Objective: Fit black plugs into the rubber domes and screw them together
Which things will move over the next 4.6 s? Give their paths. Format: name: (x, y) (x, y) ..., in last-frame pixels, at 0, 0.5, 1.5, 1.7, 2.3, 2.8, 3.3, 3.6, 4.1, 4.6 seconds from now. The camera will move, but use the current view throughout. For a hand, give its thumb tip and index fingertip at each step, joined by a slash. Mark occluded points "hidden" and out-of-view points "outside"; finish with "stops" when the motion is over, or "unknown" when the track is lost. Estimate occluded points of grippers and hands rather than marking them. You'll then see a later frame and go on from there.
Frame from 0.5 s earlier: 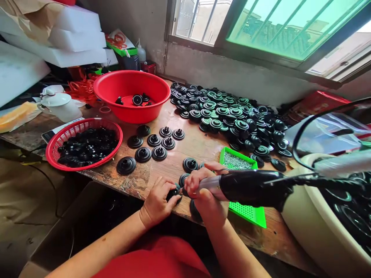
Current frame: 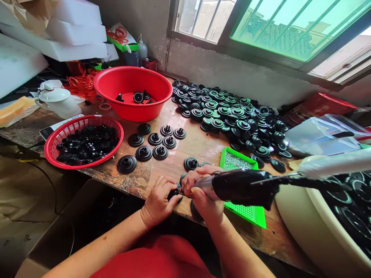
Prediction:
electric screwdriver: hidden hidden (239, 136) (260, 140) (290, 174) (290, 166) (298, 181) (296, 181) (290, 182) (285, 182)
black rubber dome with plug: (174, 194) (177, 194) (157, 78) hidden hidden hidden hidden hidden hidden hidden
black rubber dome with plug: (208, 187) (208, 187) (208, 187) (208, 187) (208, 187) (208, 187) (210, 185) (210, 178) hidden hidden
left hand: (178, 193)/(179, 191) (179, 193)/(181, 185) (165, 88)/(159, 79) (188, 121)/(185, 113) (206, 157)/(202, 154) (194, 132)/(188, 118) (204, 190)/(204, 181) (209, 190)/(215, 179) (185, 104)/(180, 100) (186, 130)/(182, 125)

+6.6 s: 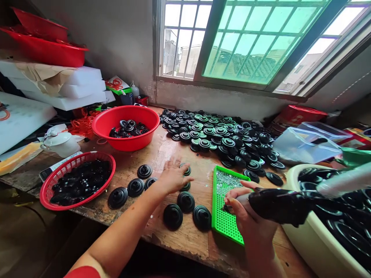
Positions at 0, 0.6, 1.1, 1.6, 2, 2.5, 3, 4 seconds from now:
electric screwdriver: (271, 205) (278, 209) (296, 209) (302, 212) (302, 212) (303, 216) (302, 219) (283, 251)
black rubber dome with plug: (118, 198) (118, 198) (121, 195) (141, 204) stops
black rubber dome with plug: (202, 217) (202, 217) (202, 217) (202, 217) (218, 225) (219, 239) (214, 237) (204, 233)
black rubber dome with plug: (145, 171) (161, 173) (171, 175) stops
left hand: (191, 180)/(188, 165) (165, 180)/(160, 171) (129, 199)/(126, 185) (176, 220)/(182, 202) (209, 225)/(216, 217) (204, 237)/(213, 227) (205, 236)/(208, 227) (206, 235)/(208, 231)
right hand: (229, 194)/(241, 185) (232, 199)/(246, 190) (246, 196)/(262, 188) (255, 199)/(270, 192) (257, 199)/(270, 192) (256, 201)/(272, 197) (258, 202)/(274, 197) (231, 239)/(237, 212)

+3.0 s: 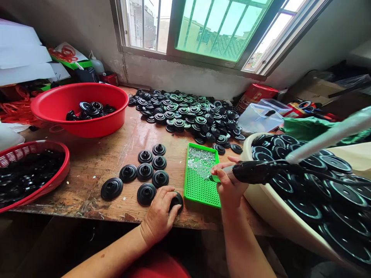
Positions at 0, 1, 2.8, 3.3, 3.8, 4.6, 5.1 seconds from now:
electric screwdriver: (248, 172) (227, 199) hidden (212, 192) (216, 206) (251, 170) (252, 174)
black rubber dome with plug: (160, 178) (160, 178) (160, 178) (160, 178) (160, 178) (175, 184) (176, 184)
left hand: (176, 203)/(178, 195) (177, 203)/(178, 199) (176, 202)/(178, 200) (177, 203)/(182, 201) (180, 205)/(185, 200) (173, 183)/(176, 184) (175, 184)/(178, 179)
right hand: (218, 166)/(230, 159) (189, 200)/(196, 176) unknown

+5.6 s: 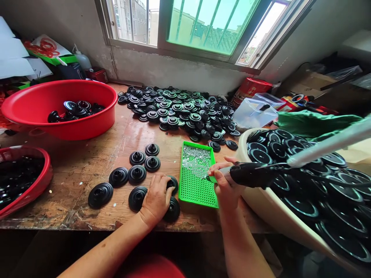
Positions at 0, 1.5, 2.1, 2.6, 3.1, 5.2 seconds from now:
electric screwdriver: (246, 175) (263, 186) (215, 175) (210, 170) (248, 169) hidden
black rubber dome with plug: (138, 198) (138, 198) (138, 198) (138, 198) (138, 198) (149, 198)
left hand: (170, 185)/(172, 180) (172, 185)/(174, 182) (171, 187)/(174, 183) (170, 186)/(174, 184) (167, 188)/(169, 178) (150, 196)/(152, 195)
right hand: (214, 168)/(225, 160) (218, 178)/(227, 159) (182, 178)/(189, 160) (176, 174)/(184, 165) (208, 166)/(221, 153) unknown

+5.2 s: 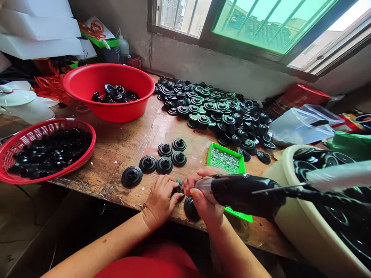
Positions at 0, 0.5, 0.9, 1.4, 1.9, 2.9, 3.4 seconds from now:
electric screwdriver: hidden (299, 210) (296, 180) (294, 182) (314, 180) (235, 155) (294, 177)
black rubber dome with plug: (179, 158) (179, 158) (181, 157) (188, 168) (188, 168) (189, 169) (186, 168)
left hand: (177, 190)/(180, 188) (181, 191)/(181, 187) (185, 161)/(187, 157) (188, 166)/(195, 164) (188, 167)/(191, 164) (188, 165)/(191, 165) (181, 162)/(183, 157)

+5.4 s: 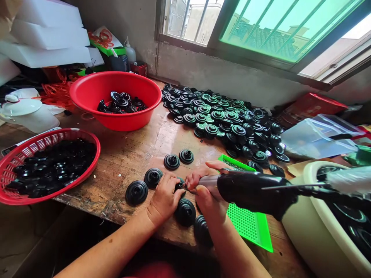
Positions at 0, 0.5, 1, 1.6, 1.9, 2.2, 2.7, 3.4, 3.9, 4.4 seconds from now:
electric screwdriver: hidden hidden (312, 214) (312, 200) (312, 202) (342, 206) (249, 141) (238, 138) (265, 146) (332, 207)
black rubber dome with plug: (179, 185) (179, 186) (179, 191) (181, 194) stops
black rubber dome with plug: (186, 156) (186, 156) (186, 156) (188, 157) (191, 165) stops
black rubber dome with plug: (172, 161) (172, 161) (172, 161) (172, 161) (172, 161) (172, 161) (172, 161) (172, 161) (172, 161) (172, 170)
left hand: (177, 187)/(182, 184) (178, 186)/(182, 186) (180, 192)/(179, 190) (190, 160)/(191, 155) (189, 163)/(193, 164) (190, 165)/(194, 159) (190, 165)/(194, 162) (190, 164)/(194, 163) (192, 164)/(194, 160) (171, 169)/(176, 167)

